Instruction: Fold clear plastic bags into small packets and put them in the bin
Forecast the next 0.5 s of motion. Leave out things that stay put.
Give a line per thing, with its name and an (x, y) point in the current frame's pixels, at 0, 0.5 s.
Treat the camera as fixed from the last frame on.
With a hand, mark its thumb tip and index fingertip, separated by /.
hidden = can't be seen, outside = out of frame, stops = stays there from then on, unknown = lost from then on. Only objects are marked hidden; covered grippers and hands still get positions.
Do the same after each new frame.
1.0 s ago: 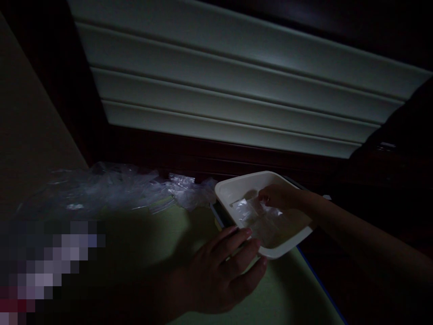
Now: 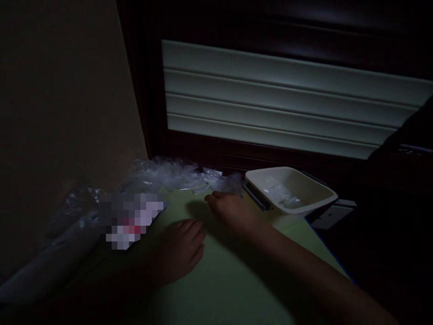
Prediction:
left hand: (200, 243)/(207, 233) (187, 245)/(188, 243)
right hand: (215, 203)/(211, 203) (197, 204)/(198, 196)

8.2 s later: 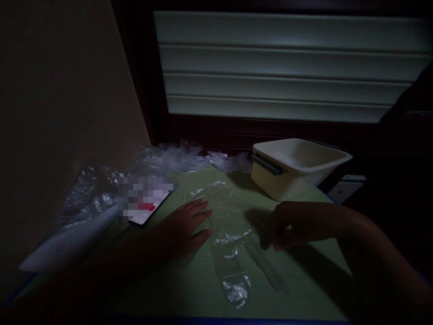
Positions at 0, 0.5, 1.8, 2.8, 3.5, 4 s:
clear plastic bag: (227, 235) (226, 231) (227, 230) (227, 227) (224, 214) (225, 211)
left hand: (207, 232)/(213, 215) (206, 229)/(212, 214) (206, 228)/(211, 208) (200, 223)/(205, 227) (200, 239)/(201, 246) (202, 239)/(207, 240)
right hand: (278, 248)/(279, 253) (261, 210)/(260, 214) (267, 243)/(264, 245) (241, 221)/(232, 198) (221, 249)/(215, 253) (225, 234)/(222, 242)

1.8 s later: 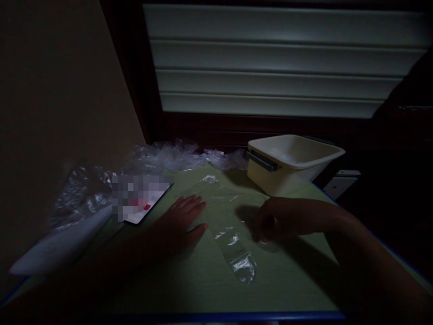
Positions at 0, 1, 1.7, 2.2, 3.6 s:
clear plastic bag: (223, 227) (223, 225) (220, 212) stops
left hand: (202, 226)/(207, 206) (195, 221)/(200, 225) (196, 237)/(197, 244) (197, 236)/(203, 238) (203, 228)/(201, 238)
right hand: (262, 239)/(259, 241) (236, 218)/(228, 196) (216, 246)/(210, 251) (220, 231)/(217, 239) (220, 231)/(219, 240)

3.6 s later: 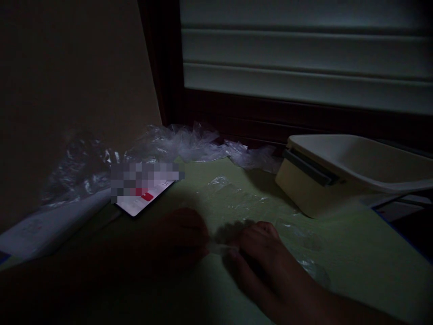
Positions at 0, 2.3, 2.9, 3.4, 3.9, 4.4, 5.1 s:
right hand: (232, 254)/(230, 267) (231, 244)/(235, 259) (232, 243)/(231, 249) (239, 242)/(232, 235) (231, 269)/(213, 266) (238, 253)/(225, 248) (222, 281)/(216, 248)

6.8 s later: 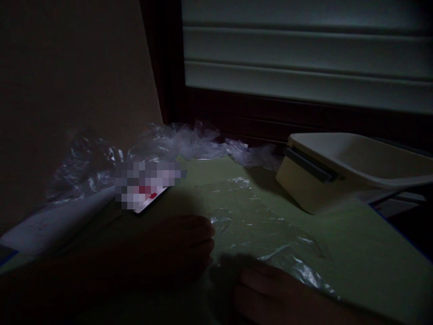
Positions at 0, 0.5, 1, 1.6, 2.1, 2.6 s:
right hand: outside (234, 308)/(226, 321) outside/(221, 324) outside/(229, 324) (231, 306)/(242, 320) (249, 256)/(250, 278)

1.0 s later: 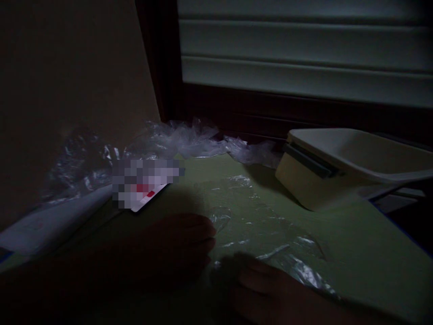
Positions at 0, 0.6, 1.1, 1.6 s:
left hand: (216, 256)/(207, 256) (217, 263)/(208, 258) (213, 264)/(218, 257) (211, 279)/(215, 268)
right hand: outside/(220, 322) outside/(228, 322) (229, 305)/(240, 318) (247, 254)/(249, 276)

